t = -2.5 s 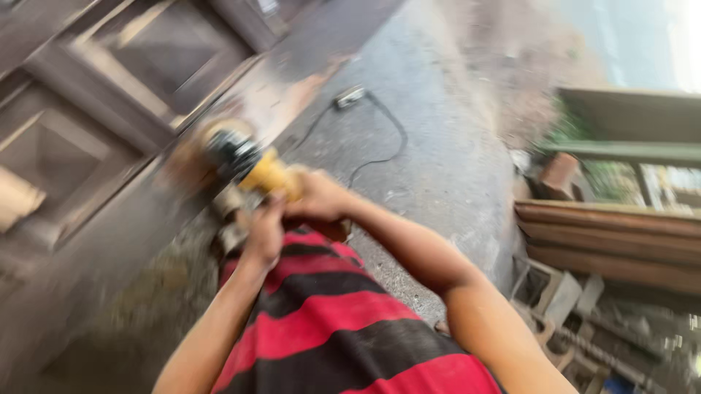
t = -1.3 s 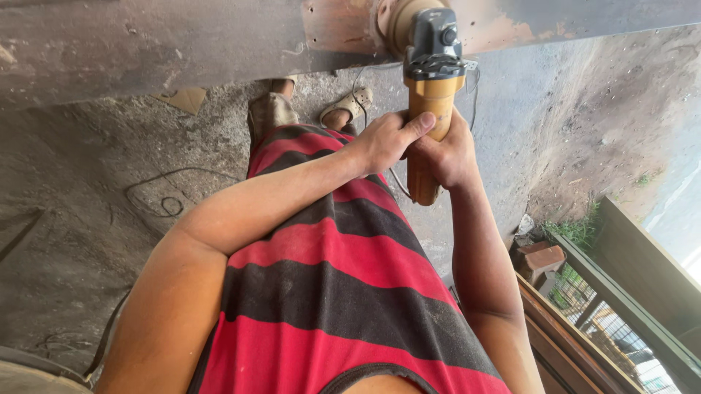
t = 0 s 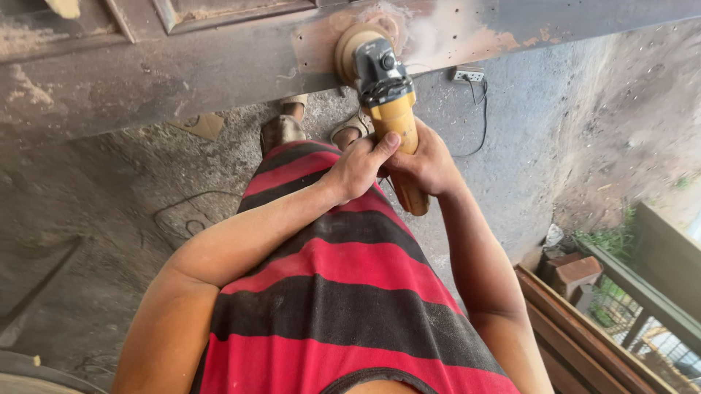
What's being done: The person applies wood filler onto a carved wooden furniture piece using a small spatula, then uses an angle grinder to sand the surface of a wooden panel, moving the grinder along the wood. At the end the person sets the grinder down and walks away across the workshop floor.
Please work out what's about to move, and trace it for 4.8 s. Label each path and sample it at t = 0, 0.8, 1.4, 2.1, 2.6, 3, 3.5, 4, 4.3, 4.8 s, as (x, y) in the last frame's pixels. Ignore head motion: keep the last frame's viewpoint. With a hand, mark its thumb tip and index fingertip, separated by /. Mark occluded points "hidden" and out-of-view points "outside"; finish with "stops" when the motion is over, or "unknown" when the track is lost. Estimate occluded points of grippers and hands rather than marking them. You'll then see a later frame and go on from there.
yellow angle grinder: (391, 107) (402, 98) (379, 113) (431, 139) (407, 128) (405, 118) (410, 101) (405, 100) (407, 100) (395, 111)
left hand: (396, 133)/(405, 146) (401, 130)/(405, 152) (390, 135)/(399, 141) (432, 164)/(431, 168) (406, 155)/(410, 167) (405, 146)/(413, 157) (413, 126)/(423, 148) (410, 128)/(410, 150) (409, 130)/(408, 154) (405, 130)/(412, 147)
right hand: (386, 152)/(386, 126) (394, 145)/(390, 118) (377, 159)/(373, 126) (420, 182)/(420, 154) (397, 171)/(399, 139) (398, 161)/(401, 133) (402, 143)/(403, 121) (399, 146)/(396, 123) (402, 147)/(399, 120) (394, 149)/(390, 120)

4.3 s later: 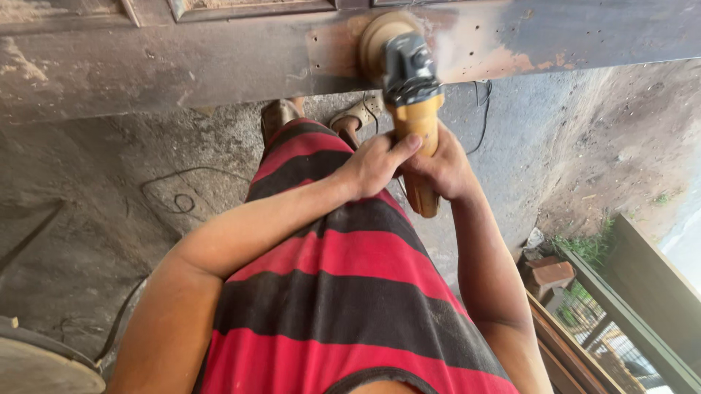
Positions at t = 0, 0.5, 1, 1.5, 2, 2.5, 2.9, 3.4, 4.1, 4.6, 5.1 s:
yellow angle grinder: (415, 108) (402, 118) (422, 118) (422, 110) (432, 113) (405, 111) (389, 114) (408, 115) (429, 107) (393, 130) (407, 121)
left hand: (414, 140)/(409, 160) (410, 141)/(414, 154) (425, 145)/(426, 161) (423, 134)/(429, 152) (432, 139)/(431, 156) (402, 140)/(404, 149) (398, 138)/(405, 136) (405, 142)/(412, 154) (428, 138)/(426, 156) (402, 157)/(400, 150) (405, 148)/(412, 153)
right hand: (405, 156)/(405, 127) (397, 158)/(396, 127) (408, 159)/(411, 132) (408, 152)/(412, 130) (414, 157)/(417, 133) (396, 157)/(395, 125) (385, 163)/(384, 120) (397, 158)/(402, 125) (414, 153)/(419, 134) (387, 172)/(392, 137) (399, 167)/(400, 139)

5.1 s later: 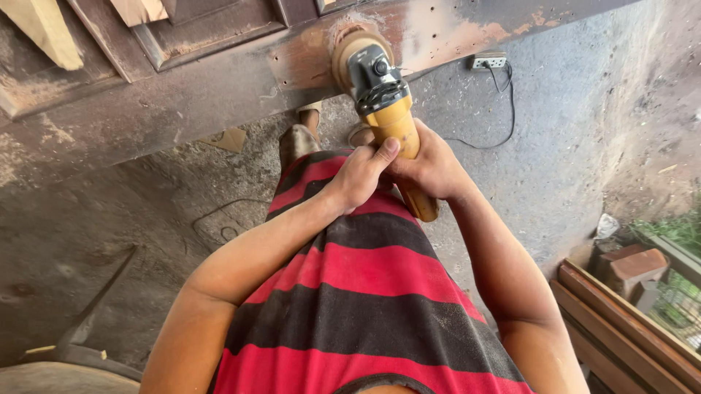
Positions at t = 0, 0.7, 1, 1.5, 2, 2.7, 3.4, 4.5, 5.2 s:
yellow angle grinder: (389, 116) (397, 101) (400, 125) (396, 113) (424, 119) (422, 112) (411, 102) (378, 132) (386, 123)
left hand: (390, 143)/(405, 148) (398, 127)/(416, 143) (403, 142)/(422, 152) (401, 131)/(421, 141) (429, 144)/(436, 158) (420, 136)/(437, 147) (413, 126)/(433, 141) (377, 159)/(391, 162) (390, 147)/(407, 154)
right hand: (387, 163)/(387, 135) (391, 145)/(393, 120) (391, 164)/(392, 135) (389, 154)/(391, 125) (414, 165)/(415, 140) (408, 155)/(414, 130) (397, 146)/(404, 122) (373, 177)/(374, 144) (383, 166)/(393, 138)

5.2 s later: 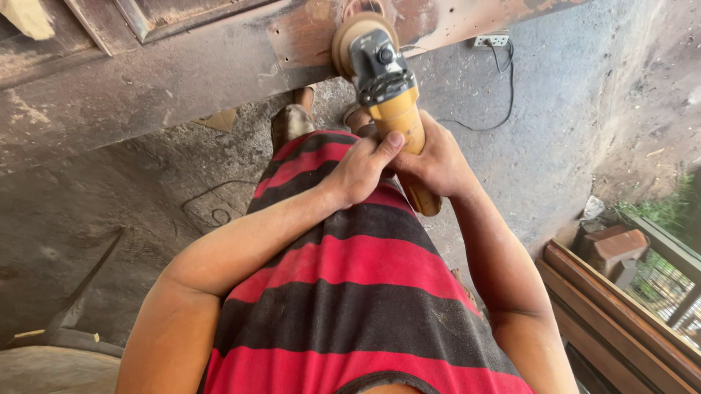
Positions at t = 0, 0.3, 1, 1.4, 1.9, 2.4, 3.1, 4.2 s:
yellow angle grinder: (393, 106) (407, 96) (414, 91) (415, 95) (414, 82) (432, 57) (464, 47) (416, 70)
left hand: (399, 134)/(413, 139) (411, 117)/(424, 137) (418, 110)/(428, 126) (418, 118)/(430, 126) (417, 110)/(431, 123) (444, 78)/(423, 134) (463, 83)/(465, 111) (423, 91)/(429, 104)
right hand: (388, 152)/(398, 123) (398, 137)/(407, 115) (405, 136)/(407, 108) (405, 141)/(407, 112) (403, 134)/(407, 107) (440, 107)/(435, 99) (482, 95)/(469, 86) (412, 115)/(410, 83)

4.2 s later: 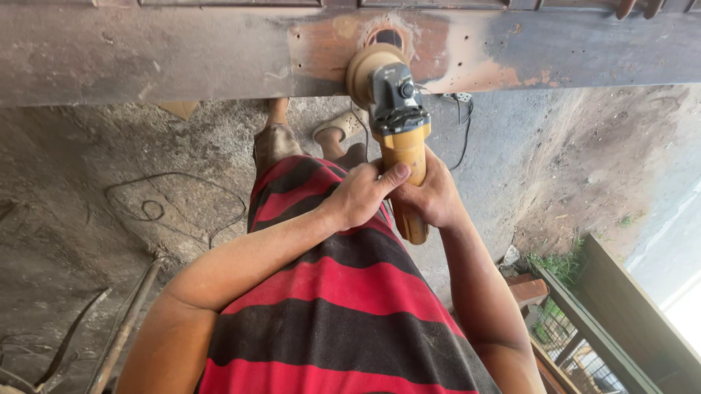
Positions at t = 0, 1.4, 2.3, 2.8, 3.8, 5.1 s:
yellow angle grinder: (401, 138) (406, 131) (399, 153) (398, 150) (398, 132) (398, 143)
left hand: (406, 162)/(405, 168) (406, 155)/(412, 169) (399, 182)/(401, 190) (404, 172)/(403, 183) (398, 162)/(401, 176) (398, 175)/(401, 181)
right hand: (390, 180)/(392, 147) (389, 171)/(393, 145) (389, 197)/(391, 164) (387, 190)/(389, 155) (381, 177)/(385, 151) (386, 189)/(388, 160)

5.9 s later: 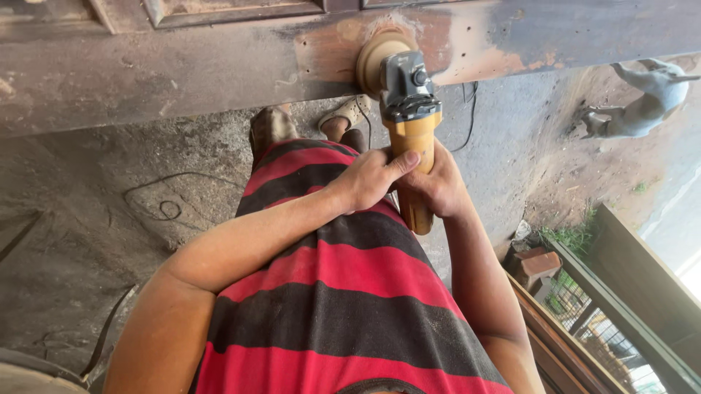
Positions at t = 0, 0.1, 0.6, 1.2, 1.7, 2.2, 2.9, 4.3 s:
yellow angle grinder: (412, 126) (414, 120) (418, 134) (405, 147) (414, 128) (443, 139) (562, 153) outside
left hand: (415, 151)/(417, 162) (417, 150)/(414, 166) (419, 162)/(416, 173) (407, 175)/(410, 182) (412, 160)/(407, 174) (435, 187)/(425, 171) (480, 243)/(481, 208) (369, 215)/(357, 214)
right hand: (399, 169)/(400, 134) (402, 166)/(402, 138) (403, 176)/(406, 146) (398, 191)/(399, 160) (396, 170)/(400, 140) (429, 178)/(424, 153) (521, 179)/(512, 148) outside

